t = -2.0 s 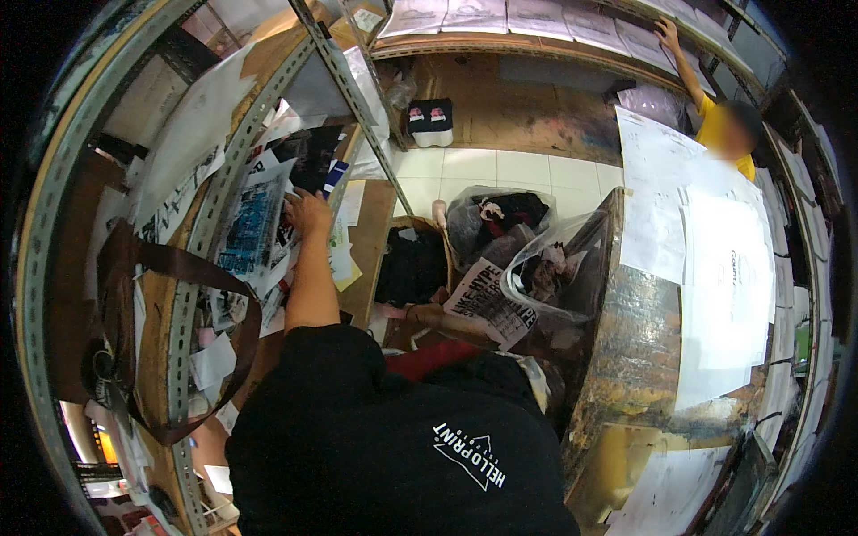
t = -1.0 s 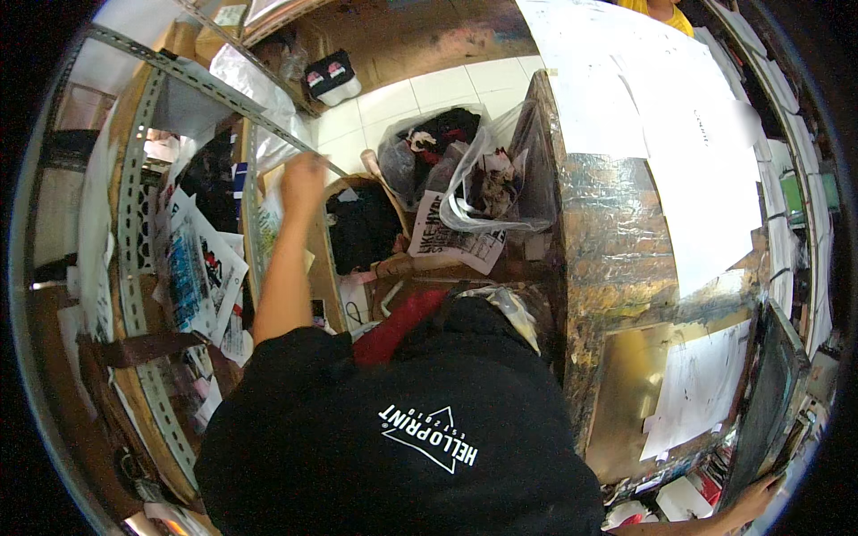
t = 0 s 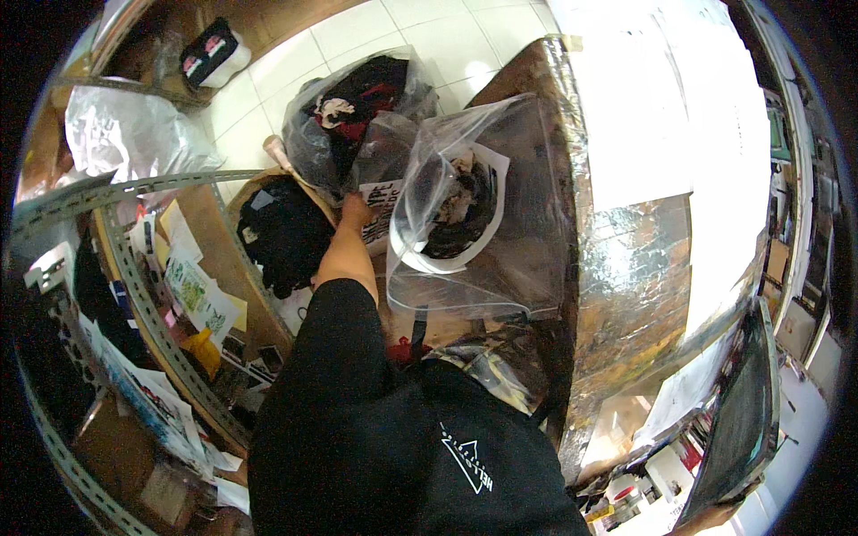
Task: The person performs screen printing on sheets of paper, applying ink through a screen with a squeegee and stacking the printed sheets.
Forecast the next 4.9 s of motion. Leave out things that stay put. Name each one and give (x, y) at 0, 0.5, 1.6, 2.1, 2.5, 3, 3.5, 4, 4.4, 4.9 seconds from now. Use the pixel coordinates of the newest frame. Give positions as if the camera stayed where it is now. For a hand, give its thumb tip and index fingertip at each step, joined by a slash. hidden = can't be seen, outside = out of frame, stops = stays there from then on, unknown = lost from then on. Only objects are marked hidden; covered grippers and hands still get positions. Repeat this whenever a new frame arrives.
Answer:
wooden screen printing frame: (737, 409) (741, 412) (745, 479) (747, 478) (745, 488) (745, 483) (700, 427) (688, 396) (691, 401) (692, 417)
wooden squeegee: hidden hidden (763, 479) (757, 484) (753, 493) (754, 486) (679, 442) (735, 365) (708, 388) (669, 435)
test sheet with overlapping black prints: (386, 208) (320, 214) hidden (708, 377) (689, 396) (696, 429) hidden hidden hidden hidden
left hand: (374, 211)/(362, 199) (264, 173)/(249, 158) unknown
right hand: (742, 491)/(756, 476) (732, 492)/(741, 482) (760, 493)/(748, 487) (759, 493)/(748, 488) (758, 499)/(746, 494) (761, 492)/(741, 493) (674, 446)/(693, 444) (730, 367)/(742, 365) (703, 392)/(717, 388) (659, 439)/(677, 437)

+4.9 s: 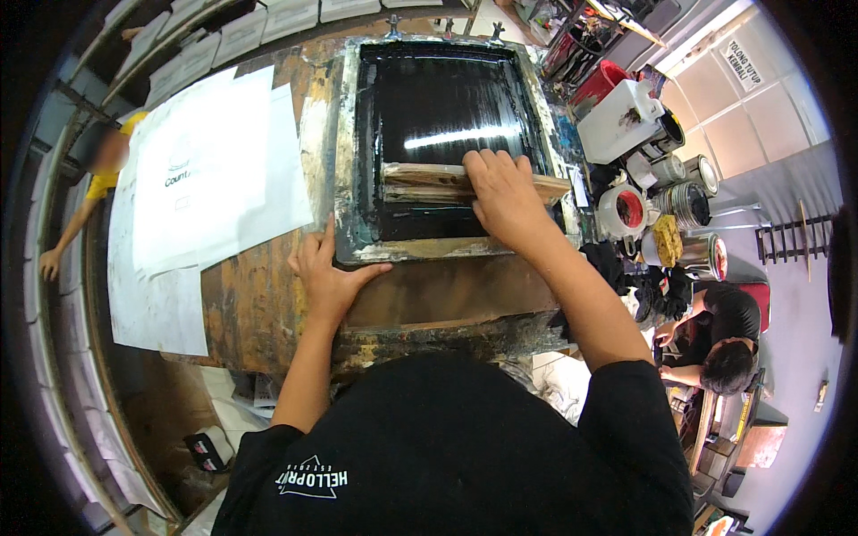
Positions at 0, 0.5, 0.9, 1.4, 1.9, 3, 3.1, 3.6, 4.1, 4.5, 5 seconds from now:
wooden screen printing frame: (449, 145) (440, 146) (442, 147) (448, 137) (431, 58) (432, 17) (434, 20) (440, 34) (446, 48) (407, 23) (447, 33)
wooden squeegee: (472, 184) (456, 151) (442, 65) (471, 194) (473, 21) outside outside outside outside outside hidden
test sheet with overlapping black prints: hidden hidden hidden hidden (451, 109) (182, 209) (185, 243) (234, 479) outside hidden hidden
left hand: (388, 271)/(332, 219) (383, 286)/(333, 233) (383, 291)/(330, 228) (384, 259)/(320, 208) (347, 195)/(338, 203) (168, 306)/(167, 301) (145, 337)/(142, 329) outside outside (234, 368)/(202, 354) (460, 257)/(445, 183)
right hand: (482, 197)/(473, 171) (464, 152)/(456, 142) (451, 68)/(441, 50) (477, 208)/(470, 175) outside/(524, 18) outside unknown

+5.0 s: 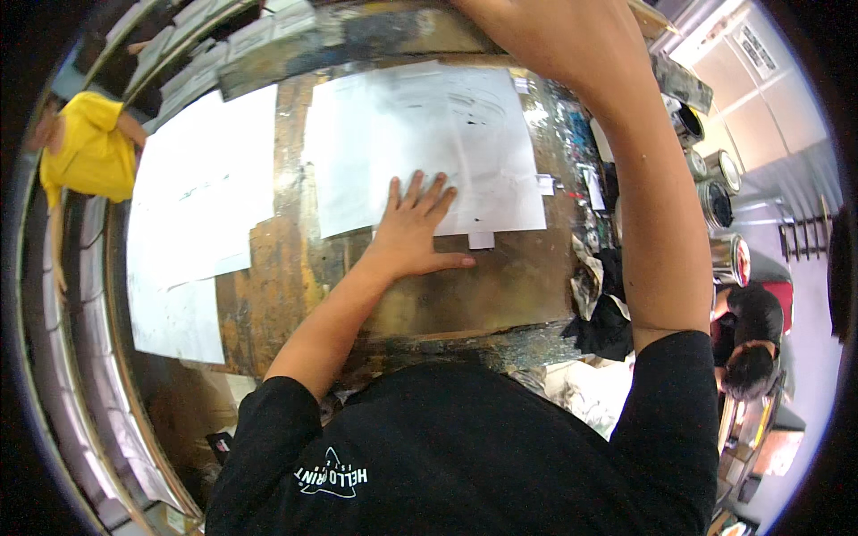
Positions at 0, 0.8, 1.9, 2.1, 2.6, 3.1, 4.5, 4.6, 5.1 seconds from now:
wooden screen printing frame: (416, 38) (432, 23) (388, 15) (384, 16) (396, 5) (420, 9) (435, 31) (416, 31) (448, 102)
wooden squeegee: hidden hidden outside outside outside hidden hidden hidden (478, 105)
white Count//Active sheet: (395, 150) (455, 131) (275, 201) (297, 197) (244, 198) (236, 174) (458, 153) (449, 153) (449, 216)
left hand: (467, 264)/(450, 188) (447, 201)/(452, 189) (188, 193)/(196, 196) (213, 215)/(221, 217) (158, 168)/(157, 169) (252, 181)/(272, 142) (504, 282)/(498, 218) (499, 281)/(492, 217) (345, 203)/(295, 148)
right hand: outside outside outside outside outside outside outside outside (454, 128)/(477, 81)

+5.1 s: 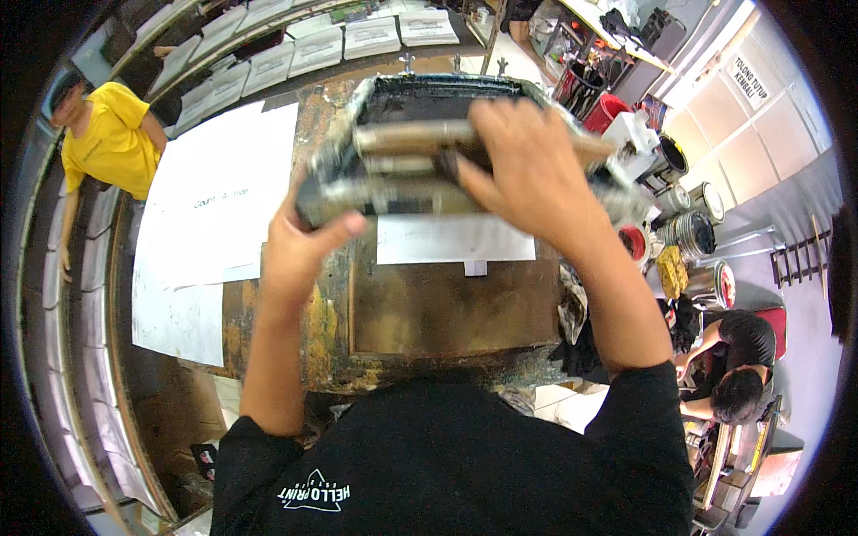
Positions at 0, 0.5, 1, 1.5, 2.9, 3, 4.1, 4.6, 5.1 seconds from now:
wooden screen printing frame: (459, 141) (449, 179) (444, 184) (445, 183) (450, 186) (452, 186) (424, 111) (437, 51) (432, 51)
wooden squeegee: (483, 145) (472, 117) (459, 91) (470, 207) (457, 110) (458, 104) hidden hidden hidden
white Count//Active sheet: (453, 239) (453, 239) (453, 239) (453, 239) (453, 239) (453, 239) (453, 239) (458, 195) (458, 184)
left hand: (365, 220)/(321, 169) (395, 309)/(343, 250) (397, 314)/(341, 252) (397, 305)/(344, 247) (390, 320)/(344, 261) (392, 316)/(344, 258) (278, 140)/(264, 115) (392, 114)/(388, 107) (401, 106)/(394, 107)
right hand: (462, 163)/(483, 124) (480, 129)/(473, 106) (461, 93)/(454, 79) (483, 210)/(474, 197) (461, 116)/(452, 95) (464, 111)/(456, 88) (455, 45)/(508, 71) outside/(509, 14) outside/(508, 21)

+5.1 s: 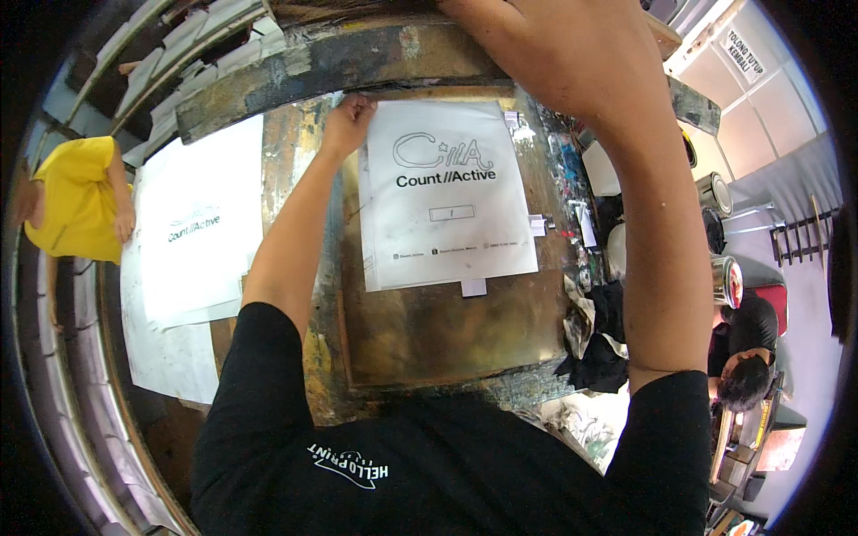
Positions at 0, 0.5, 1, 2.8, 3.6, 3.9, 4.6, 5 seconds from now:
wooden screen printing frame: (402, 56) (400, 55) (406, 60) (400, 80) (407, 107) (416, 113) (440, 203) (441, 197)
wooden squeegee: hidden hidden outside hidden hidden hidden (470, 248) (466, 277)
white Count//Active sheet: (446, 192) (284, 264) (190, 337) (115, 358) hidden hidden hidden hidden
white Count//Active sheet: (194, 230) (194, 230) (194, 230) (430, 190) (457, 201) (458, 202) hidden hidden
left hand: (377, 105)/(369, 105) (196, 231)/(199, 235) (134, 355)/(139, 358) (479, 237)/(478, 205) (409, 216)/(384, 190) (389, 259)/(373, 223) (384, 327)/(329, 268) (389, 333)/(336, 276)
right hand: outside/(510, 6) outside outside outside/(496, 24) outside/(535, 63) (419, 18)/(498, 56) (486, 256)/(474, 225) (478, 279)/(467, 269)

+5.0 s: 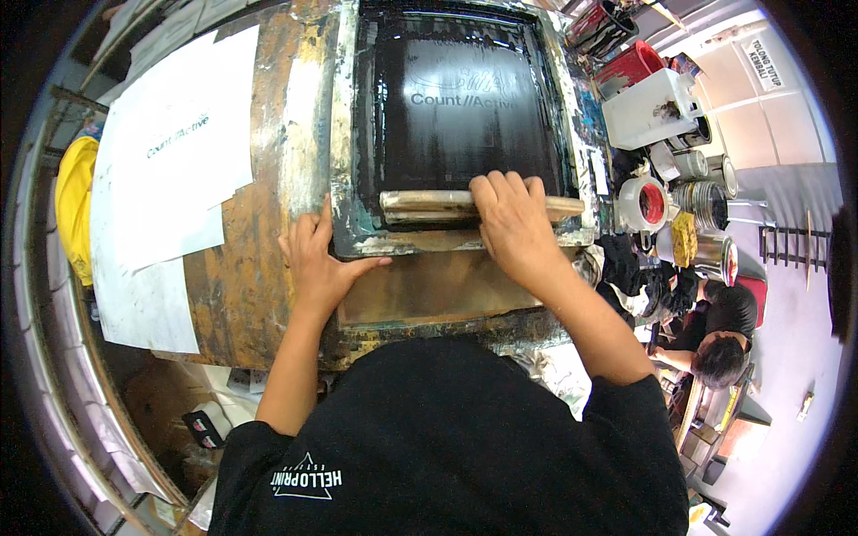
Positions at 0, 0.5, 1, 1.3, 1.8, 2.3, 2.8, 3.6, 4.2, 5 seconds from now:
wooden screen printing frame: (459, 118) (451, 126) (455, 114) (459, 115) (476, 114) outside outside outside outside outside
wooden squeegee: (480, 206) (474, 161) (493, 127) (494, 140) (518, 164) hidden hidden outside hidden hidden
white Count//Active sheet: hidden hidden hidden hidden hidden (461, 121) (426, 134) (121, 257) stops
white Count//Active sheet: (177, 142) (177, 142) (177, 142) (177, 142) (177, 142) (177, 142) (177, 142) (187, 144) (358, 100) (463, 120)
left hand: (386, 265)/(329, 199) (384, 271)/(326, 204) (384, 258)/(320, 195) (379, 253)/(318, 194) (350, 214)/(292, 160) (381, 31)/(368, 28) (285, 83)/(279, 91) (230, 184)/(193, 150) (435, 127)/(424, 97) (520, 267)/(511, 186)
right hand: (492, 209)/(482, 197) (481, 166)/(473, 156) (505, 144)/(497, 116) (508, 156)/(500, 128) (507, 178)/(533, 146) outside outside outside outside outside/(639, 13)

